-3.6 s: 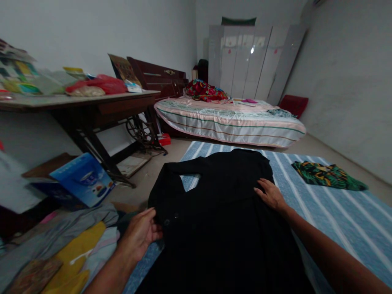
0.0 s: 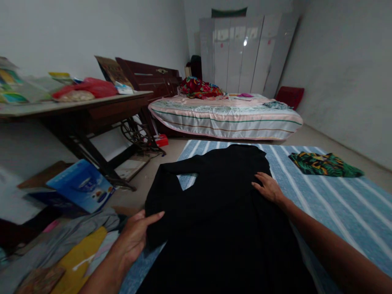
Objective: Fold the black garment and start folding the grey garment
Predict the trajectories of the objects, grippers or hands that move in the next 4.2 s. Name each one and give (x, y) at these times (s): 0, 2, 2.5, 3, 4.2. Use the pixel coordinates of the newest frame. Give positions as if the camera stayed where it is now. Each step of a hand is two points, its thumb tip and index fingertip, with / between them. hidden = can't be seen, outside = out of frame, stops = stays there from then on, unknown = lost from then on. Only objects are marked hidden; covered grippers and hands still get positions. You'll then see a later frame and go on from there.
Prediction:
black long-sleeved garment: hidden (230, 193) (224, 201) (229, 200) (237, 220)
right hand: (253, 182)/(253, 176) (235, 158)/(236, 159) (244, 156)/(246, 155) (250, 159)/(249, 154) outside

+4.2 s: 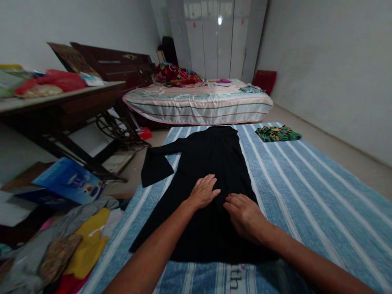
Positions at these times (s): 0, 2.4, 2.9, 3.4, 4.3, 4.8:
black long-sleeved garment: (208, 176) (208, 176) (207, 173) (204, 168) (217, 160) (214, 166)
left hand: (219, 191)/(217, 180) (244, 180)/(242, 175) (242, 151)/(239, 151) (242, 151)/(240, 148) (250, 149)/(243, 145) (253, 157)/(244, 151)
right hand: (231, 212)/(223, 209) (236, 254)/(236, 233) unknown

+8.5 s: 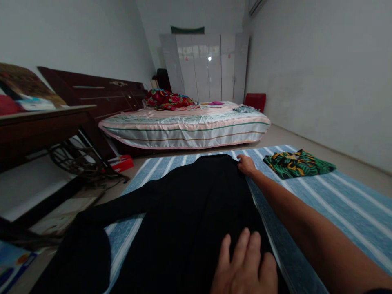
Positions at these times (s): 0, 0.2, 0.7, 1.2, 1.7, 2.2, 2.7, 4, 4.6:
black long-sleeved garment: (199, 233) (200, 226) (197, 223) (197, 225) (203, 226) (201, 236) (202, 237) outside outside
left hand: (268, 274)/(273, 264) (257, 205)/(250, 194) (245, 183)/(238, 174) (247, 181)/(239, 173) (247, 194)/(242, 185) (244, 218)/(243, 208) (251, 222)/(242, 205) unknown
right hand: (235, 161)/(236, 158) (236, 160)/(238, 157) (240, 161)/(236, 155) (237, 171)/(234, 169) (238, 171)/(233, 168) (237, 183)/(233, 177) (237, 186)/(234, 178) unknown

